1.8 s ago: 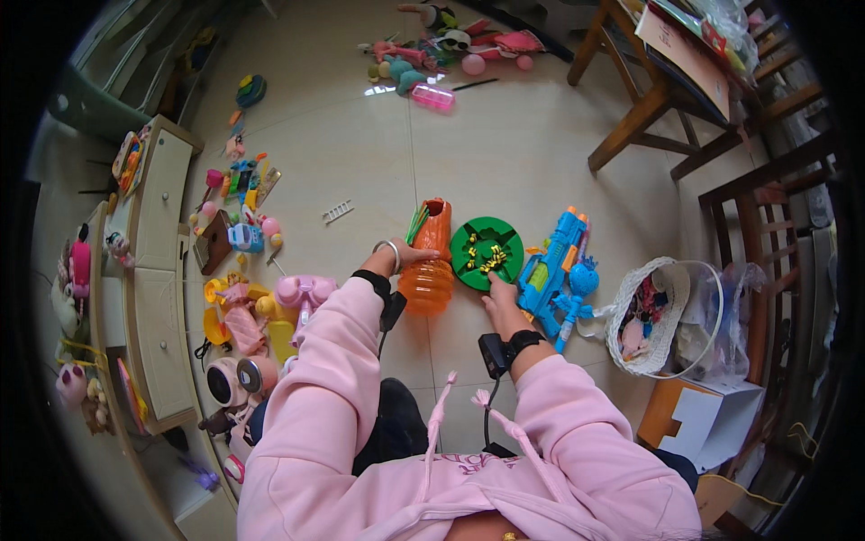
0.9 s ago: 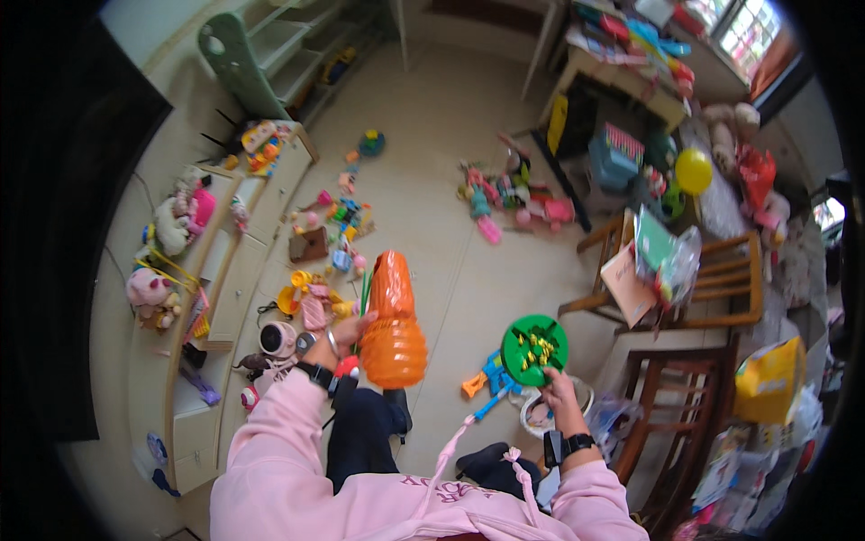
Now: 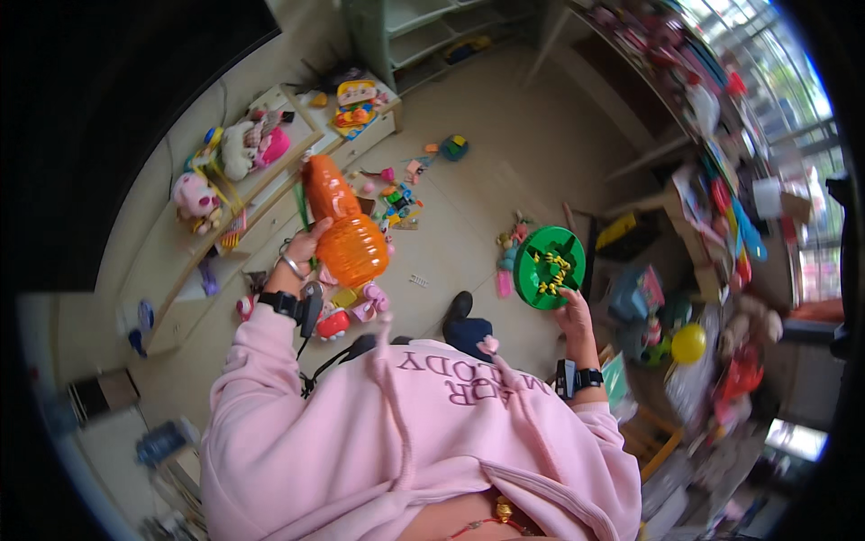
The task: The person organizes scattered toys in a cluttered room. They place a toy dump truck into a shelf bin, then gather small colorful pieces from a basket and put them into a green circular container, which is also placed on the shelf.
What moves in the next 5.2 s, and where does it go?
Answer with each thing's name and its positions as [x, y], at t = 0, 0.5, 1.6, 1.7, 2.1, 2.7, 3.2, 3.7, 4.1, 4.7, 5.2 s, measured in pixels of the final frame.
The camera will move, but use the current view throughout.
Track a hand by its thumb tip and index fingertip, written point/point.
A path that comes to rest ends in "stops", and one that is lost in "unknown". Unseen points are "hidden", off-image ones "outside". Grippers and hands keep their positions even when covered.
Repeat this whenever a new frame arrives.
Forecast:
orange plastic beehive toy: [343, 225] [374, 181] [465, 137] [458, 140] [435, 149] [436, 136] [429, 134] stops
green round tray with toy bees: [550, 268] [564, 126] [485, 40] [476, 49] [442, 82] [435, 92] [432, 96] [431, 104] stops
bunch of green plastic sticks: [303, 206] [356, 125] [474, 77] [467, 84] [445, 111] [441, 116] [356, 171] [337, 229] [377, 204] [388, 209] [386, 188]
left hand: [326, 219]/[336, 222] [386, 137]/[384, 147] [465, 87]/[455, 86] [459, 93]/[450, 92] [440, 121]/[434, 117] [434, 123]/[430, 121] [366, 176]/[365, 181] [342, 232]/[335, 239] [386, 209]/[384, 213] [394, 216]/[389, 218] [391, 194]/[386, 194]
right hand: [561, 289]/[561, 272] [584, 135]/[578, 130] [493, 28]/[487, 34] [484, 37]/[477, 43] [445, 71]/[439, 77] [438, 83]/[433, 88] [437, 86]/[431, 91] [435, 93]/[431, 98] stops

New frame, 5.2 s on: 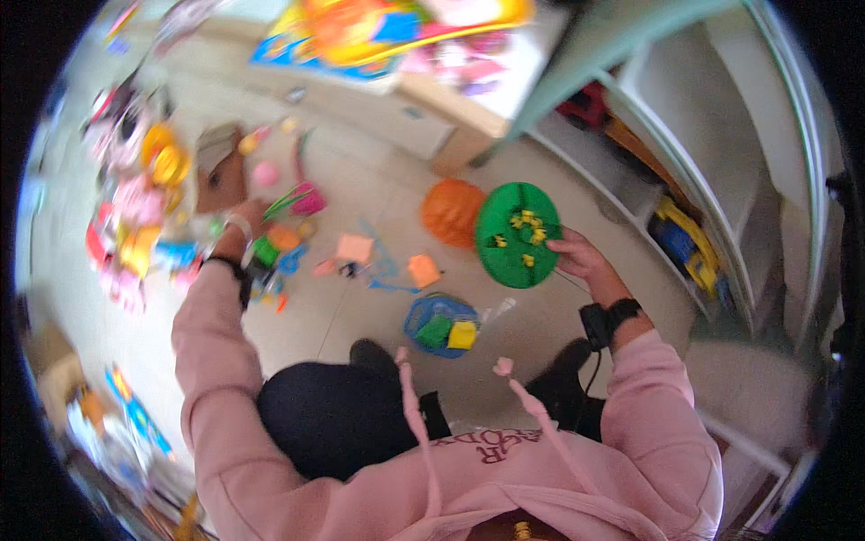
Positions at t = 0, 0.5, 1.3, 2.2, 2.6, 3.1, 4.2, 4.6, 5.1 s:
green round tray with toy bees: [519, 235] [580, 187] [597, 180] [587, 166] [586, 160] [592, 165] [588, 158] [588, 154] [610, 163]
bunch of green plastic sticks: [284, 204] [230, 218] [547, 131] [556, 124] [558, 122] [565, 138] [538, 163] [481, 192] [517, 230]
left hand: [272, 224]/[273, 210] [224, 236]/[222, 214] [567, 149]/[563, 154] [574, 158]/[561, 152] [575, 153]/[560, 149] [576, 157]/[567, 166] [562, 186]/[560, 179] [502, 196]/[505, 212] [510, 252]/[486, 252]
right hand: [551, 241]/[535, 225] [612, 206]/[603, 190] [617, 196]/[609, 189] [601, 182]/[597, 179] [599, 176]/[596, 175] [611, 176]/[605, 174] [606, 188]/[609, 177] [607, 167]/[613, 163] [590, 182]/[606, 166]

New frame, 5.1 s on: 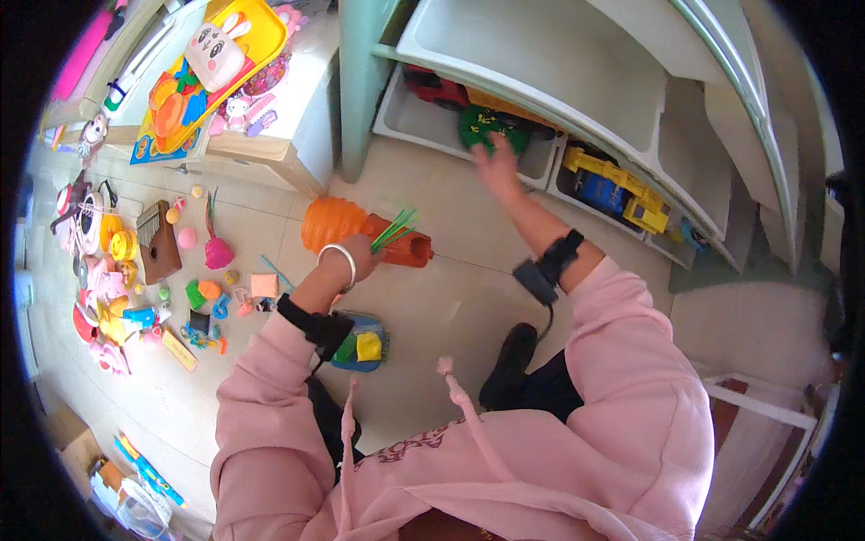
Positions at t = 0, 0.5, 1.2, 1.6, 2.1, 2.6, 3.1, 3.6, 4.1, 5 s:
orange plastic beehive toy: [362, 233] [362, 233] [362, 233] [362, 233] [362, 233] [362, 233] [362, 233] [362, 233] [362, 233] [429, 158]
bunch of green plastic sticks: [393, 231] [393, 243] [482, 129] [476, 131] [476, 130] [476, 127] [475, 133] [476, 132] [485, 139] [485, 139]
left hand: [390, 256]/[369, 262] [388, 215]/[385, 218] [326, 242]/[338, 248] [323, 258]/[336, 264] [320, 255]/[334, 262] [316, 256]/[330, 264] [311, 258]/[316, 261] [309, 259]/[316, 261] [293, 236]/[287, 241] [404, 156]/[388, 141]
right hand: [467, 157]/[482, 135] [394, 248]/[396, 229] [477, 140]/[483, 135] [484, 139]/[491, 133] [489, 137]/[490, 139] [485, 131]/[493, 133] [487, 140]/[489, 126] [483, 148]/[488, 142] [489, 144]/[489, 135] [455, 203]/[477, 157]

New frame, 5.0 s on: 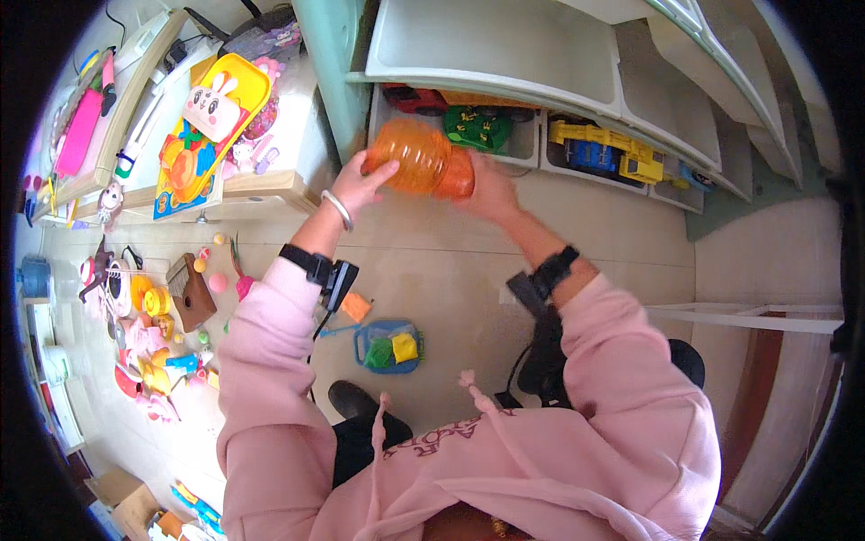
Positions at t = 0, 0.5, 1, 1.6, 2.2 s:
orange plastic beehive toy: [420, 161] [433, 121] [426, 121] stops
left hand: [397, 164]/[381, 155] [406, 132]/[391, 122] [404, 148]/[383, 123] [242, 308]/[240, 287] [338, 362]/[343, 355]
right hand: [454, 197]/[464, 151] [468, 145]/[471, 107] [442, 144]/[448, 106] [386, 200]/[374, 176] [407, 358]/[391, 308]

